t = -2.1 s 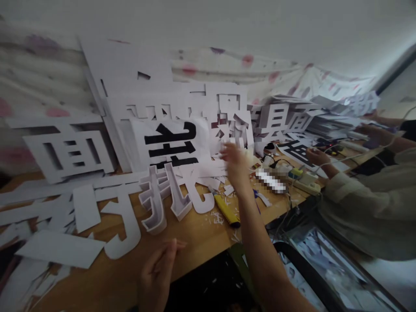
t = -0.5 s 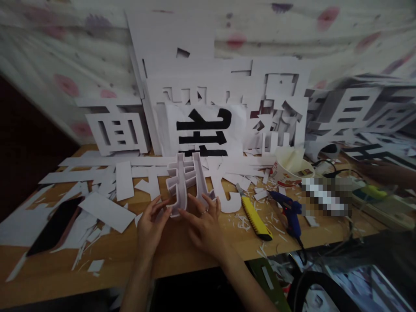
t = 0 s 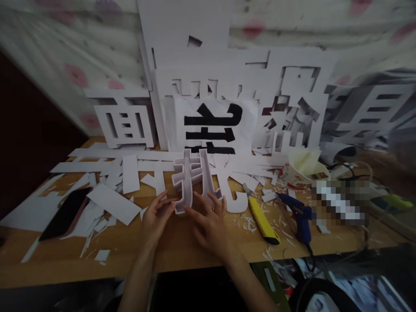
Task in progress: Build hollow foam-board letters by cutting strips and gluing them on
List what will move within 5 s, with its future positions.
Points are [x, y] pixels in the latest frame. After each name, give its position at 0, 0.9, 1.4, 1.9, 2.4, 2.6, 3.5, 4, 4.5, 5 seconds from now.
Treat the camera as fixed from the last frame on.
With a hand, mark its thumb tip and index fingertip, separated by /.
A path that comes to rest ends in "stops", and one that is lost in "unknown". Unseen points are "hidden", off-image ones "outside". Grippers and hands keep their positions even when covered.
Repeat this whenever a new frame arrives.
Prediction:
hollow foam-board letter with side walls: [194, 179] [190, 181] [187, 181] [186, 182] [189, 181] [190, 180] [192, 180] stops
flat J-shaped foam piece: [159, 180] [159, 180] [159, 180] [159, 180] [159, 180] [159, 180] [159, 180] [159, 180] [159, 189] [148, 186]
left hand: [176, 200]/[169, 190] [173, 223]/[169, 205] [174, 225]/[169, 206] [172, 202]/[166, 199] [175, 201]/[169, 196] [176, 201]/[171, 195] [177, 202]/[170, 193] [131, 210]/[128, 206] [162, 213]/[154, 206] [153, 213]/[145, 208]
right hand: [198, 224]/[184, 208] [194, 211]/[185, 208] [193, 212]/[185, 208] [193, 213]/[185, 208] [198, 216]/[184, 208] [200, 218]/[184, 209] [200, 219]/[184, 207] [200, 218]/[185, 206] [203, 219]/[186, 207] [203, 220]/[185, 207]

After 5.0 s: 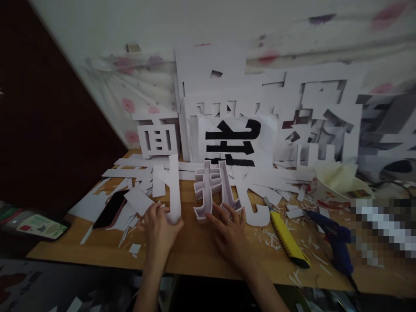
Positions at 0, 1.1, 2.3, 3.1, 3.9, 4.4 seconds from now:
flat J-shaped foam piece: [174, 191] [166, 191] [188, 202] stops
wide rectangular foam strip: [139, 201] [139, 201] [140, 205] [165, 206] stops
flat foam radical piece with crossbars: hidden hidden hidden [140, 189] [164, 191] [164, 191]
left hand: [176, 216]/[170, 211] [171, 215]/[155, 203] [151, 215]/[142, 214] [129, 207]/[128, 202] [132, 221]/[138, 210] [119, 225]/[131, 216]
right hand: [222, 230]/[205, 214] [236, 215]/[239, 202] [227, 216]/[230, 202] [226, 216]/[231, 202] [226, 216]/[231, 202] [228, 217]/[227, 209]

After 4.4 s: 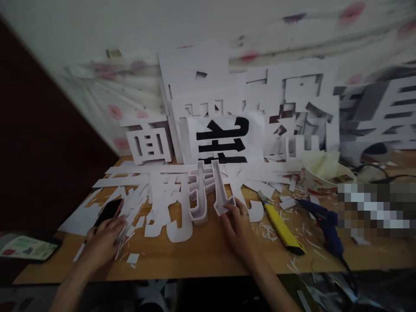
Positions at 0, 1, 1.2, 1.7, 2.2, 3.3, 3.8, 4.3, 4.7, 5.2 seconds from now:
hollow foam-board letter with side walls: [208, 190] [209, 178] [210, 178] [207, 182] [217, 186] [206, 186] stops
flat foam stroke piece with angled hook: [125, 224] [220, 182] [218, 181] [219, 183] [210, 187] [221, 182] [221, 181] [223, 185] [223, 185] [220, 183]
left hand: [115, 236]/[126, 225] [227, 208]/[228, 201] [228, 208]/[227, 201] [230, 211]/[234, 197] [204, 199]/[197, 187] [229, 214]/[236, 202] [224, 212]/[232, 199] [222, 212]/[225, 199] [227, 215]/[235, 207] [225, 211]/[228, 203]
right hand: [224, 214]/[223, 207] [239, 210]/[235, 199] [238, 211]/[233, 200] [237, 211]/[233, 198] [244, 211]/[241, 202] [240, 213]/[235, 201] [237, 213]/[234, 202] [237, 215]/[234, 204] [237, 209]/[235, 207] [235, 206]/[232, 204]

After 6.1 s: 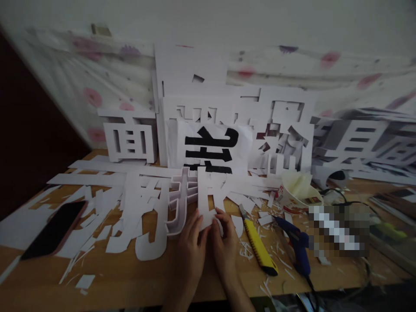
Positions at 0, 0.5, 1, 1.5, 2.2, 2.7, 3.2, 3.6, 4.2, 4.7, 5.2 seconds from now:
flat foam radical piece with crossbars: [133, 203] [133, 203] [133, 203] [133, 203] [130, 205] [183, 197] stops
left hand: [204, 228]/[204, 216] [204, 228]/[204, 219] [201, 228]/[204, 218] [157, 243]/[162, 229] [126, 241]/[125, 228] [180, 229]/[177, 217] [181, 229]/[178, 217] [183, 229]/[178, 217] [182, 229]/[178, 217] [179, 233]/[175, 219] [179, 233]/[174, 219]
right hand: [216, 220]/[214, 218] [215, 221]/[214, 218] [211, 227]/[206, 217] [206, 228]/[199, 221] stops

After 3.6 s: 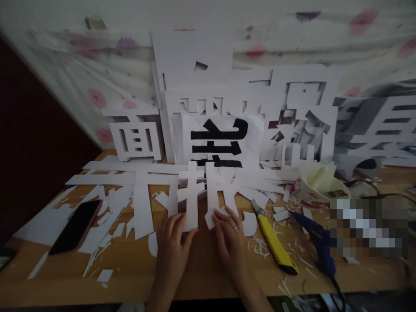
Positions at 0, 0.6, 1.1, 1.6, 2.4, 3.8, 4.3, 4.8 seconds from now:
hollow foam-board letter with side walls: [201, 193] [201, 194] [204, 195] [204, 195] [204, 197] [199, 199] stops
flat foam radical piece with crossbars: [192, 193] [192, 194] [192, 195] [191, 195] [190, 181] [191, 200] stops
left hand: [194, 227]/[188, 215] [192, 227]/[188, 215] [190, 231]/[186, 217] [190, 231]/[184, 217] [200, 192]/[201, 183] [198, 192]/[198, 189] [198, 191]/[198, 191] [200, 194]/[199, 183]

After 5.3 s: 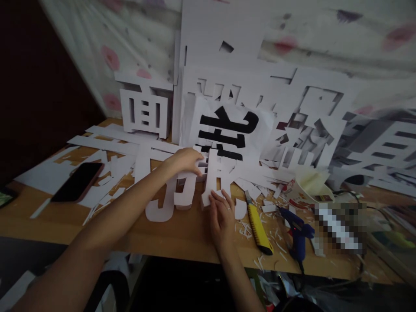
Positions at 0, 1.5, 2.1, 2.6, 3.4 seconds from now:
left hand: [200, 176]/[203, 161] [181, 178]/[176, 183] [182, 181]/[173, 187] [184, 181]/[177, 183] [175, 176]/[169, 180]
right hand: [214, 204]/[208, 197] [213, 204]/[207, 198] [214, 205]/[207, 198] [215, 207]/[208, 198] [221, 213]/[217, 206]

